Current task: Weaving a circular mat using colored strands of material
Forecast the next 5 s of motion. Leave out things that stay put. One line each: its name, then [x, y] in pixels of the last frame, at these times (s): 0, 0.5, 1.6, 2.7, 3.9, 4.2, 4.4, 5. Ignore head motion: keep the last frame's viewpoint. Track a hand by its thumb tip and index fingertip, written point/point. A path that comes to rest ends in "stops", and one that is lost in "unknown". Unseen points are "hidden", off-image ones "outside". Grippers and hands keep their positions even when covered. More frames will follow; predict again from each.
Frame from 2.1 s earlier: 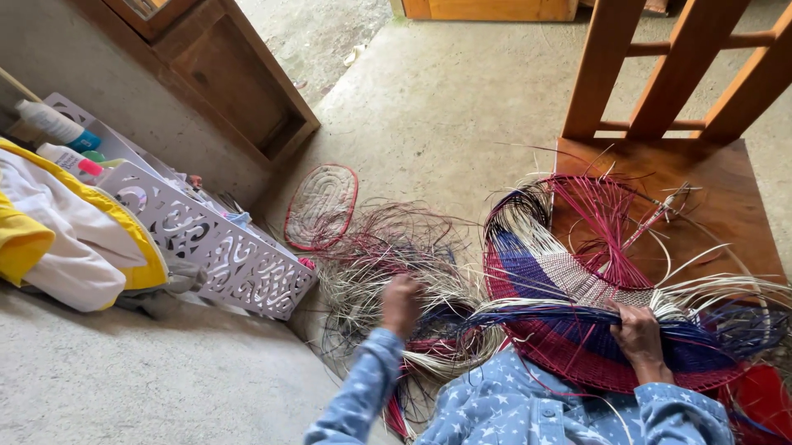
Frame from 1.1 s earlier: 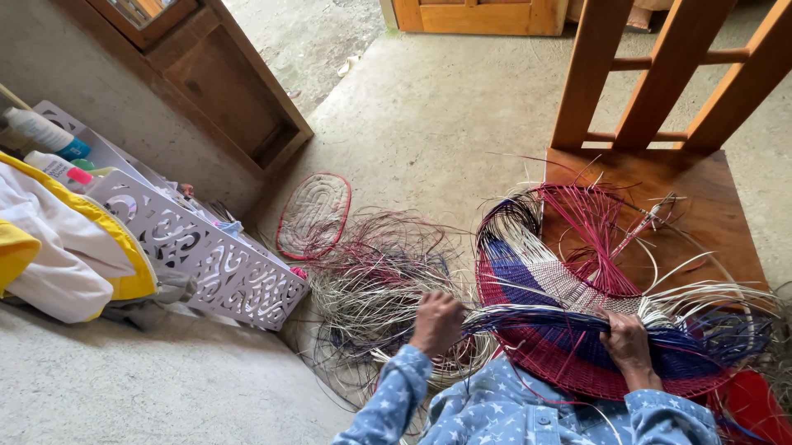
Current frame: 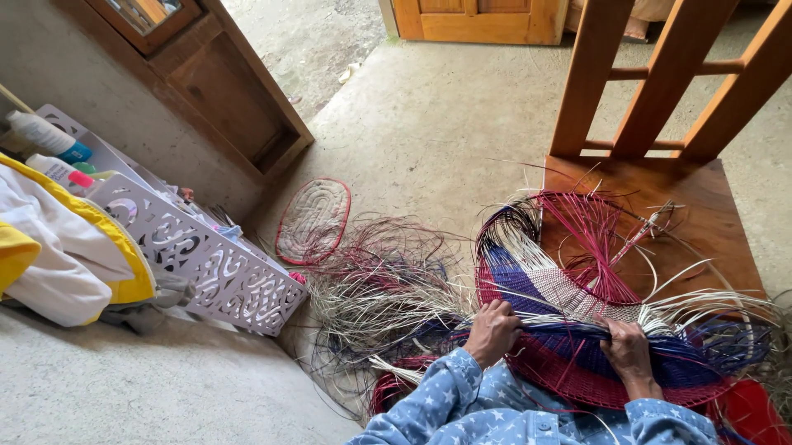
left hand: [524, 333]/[519, 324] [525, 329]/[523, 322] [352, 304]/[352, 303] [470, 317]/[465, 321] [512, 341]/[505, 331] [506, 339]/[500, 333] [498, 338]/[492, 335] [506, 343]/[504, 341]

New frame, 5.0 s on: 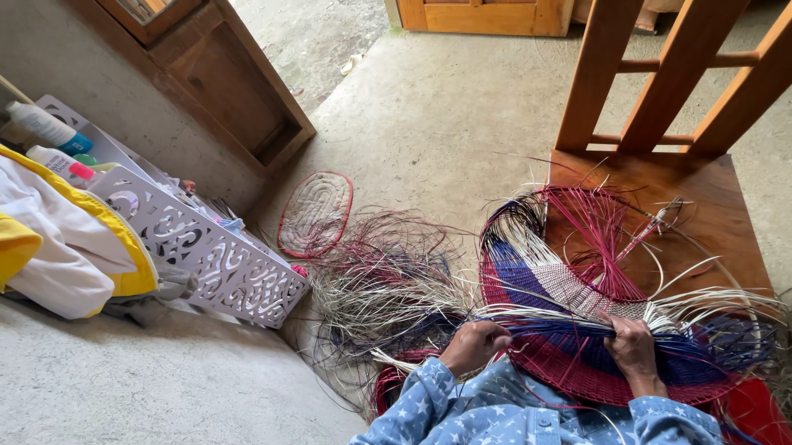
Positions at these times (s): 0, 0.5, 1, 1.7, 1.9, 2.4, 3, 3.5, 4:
left hand: [510, 340]/[507, 338] [498, 331]/[493, 331] [389, 291]/[386, 297] [343, 299]/[328, 294] [455, 327]/[452, 322] [518, 345]/[510, 331] [522, 328]/[514, 317] [505, 320]/[502, 320] [377, 289]/[374, 294]

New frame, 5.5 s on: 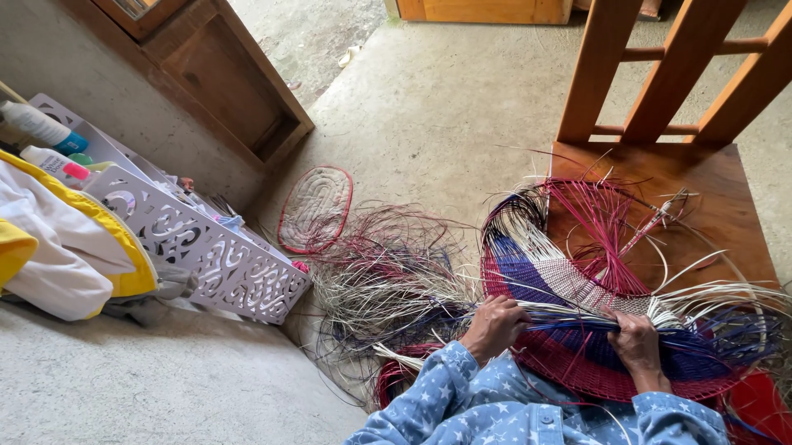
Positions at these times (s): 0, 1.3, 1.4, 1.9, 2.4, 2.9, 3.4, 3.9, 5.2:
left hand: [531, 325]/[527, 321] [531, 325]/[524, 316] [530, 324]/[526, 318] [537, 324]/[531, 319] [538, 324]/[536, 317] [539, 325]/[536, 321] [538, 319]/[535, 314] [495, 310]/[492, 310] [435, 303]/[434, 300]

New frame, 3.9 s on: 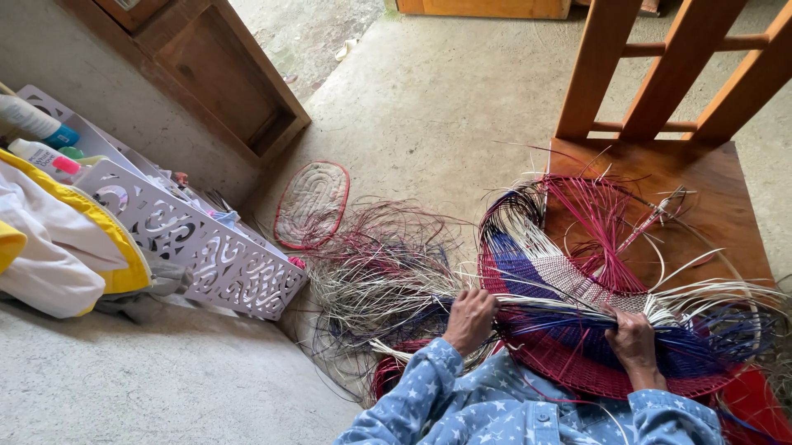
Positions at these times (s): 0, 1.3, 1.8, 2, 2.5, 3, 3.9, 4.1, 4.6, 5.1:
left hand: [494, 306]/[491, 306] [434, 299]/[433, 296] [536, 325]/[533, 318] [541, 324]/[537, 319] [536, 316]/[534, 311] [529, 315]/[526, 313] [349, 287]/[344, 285] [391, 290]/[378, 276] [524, 326]/[518, 324] [491, 311]/[487, 312]

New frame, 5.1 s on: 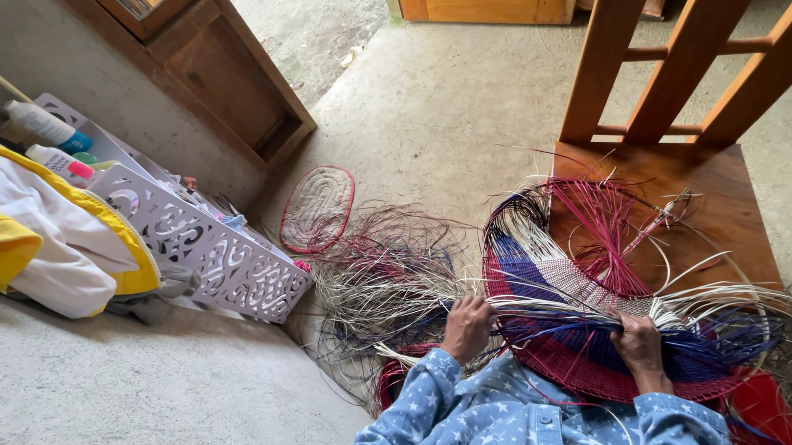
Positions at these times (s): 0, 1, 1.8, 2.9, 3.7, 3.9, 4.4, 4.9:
red, blue and white circular woven mat: [611, 305] [612, 307] [611, 307] [639, 329] [616, 299] [637, 291] [635, 296] [624, 290]
left hand: [495, 314]/[491, 314] [336, 296]/[331, 294] [539, 327]/[535, 321] [503, 317]/[505, 312] [618, 296]/[625, 276] [710, 338]/[717, 296] [729, 391]/[745, 372] [764, 399]/[780, 372]
right hand: [602, 327]/[604, 303] [602, 326]/[604, 303] [603, 328]/[605, 304] [628, 355]/[634, 336] [593, 337]/[596, 342] [623, 348]/[624, 340] [775, 408]/[769, 407] [775, 359]/[785, 358]

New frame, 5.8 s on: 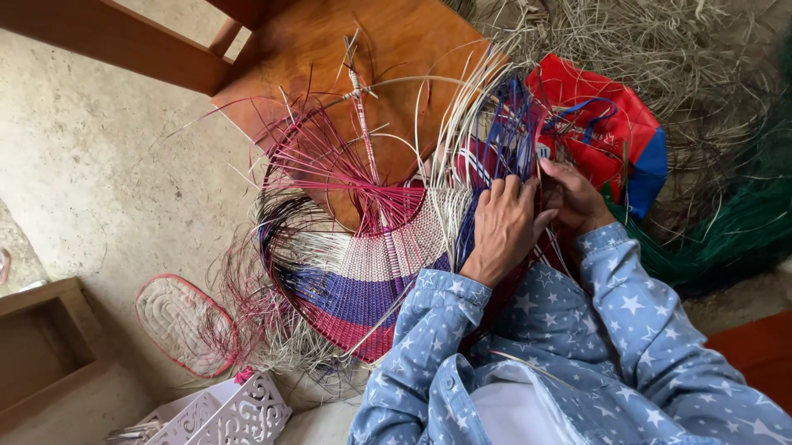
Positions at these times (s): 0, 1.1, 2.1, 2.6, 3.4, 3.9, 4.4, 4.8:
left hand: [555, 215]/[534, 183] [546, 221]/[527, 189] [541, 230]/[534, 194] [521, 212]/[518, 204] [530, 194]/[519, 194] [530, 191]/[520, 184] [524, 193]/[518, 188] [502, 170]/[514, 159]
right hand: [542, 161]/[530, 169] [557, 167]/[549, 169] [557, 167]/[550, 177] [506, 189]/[504, 200] [547, 193]/[542, 185] [544, 196]/[531, 184] [540, 189]/[535, 183] [540, 190]/[543, 185]

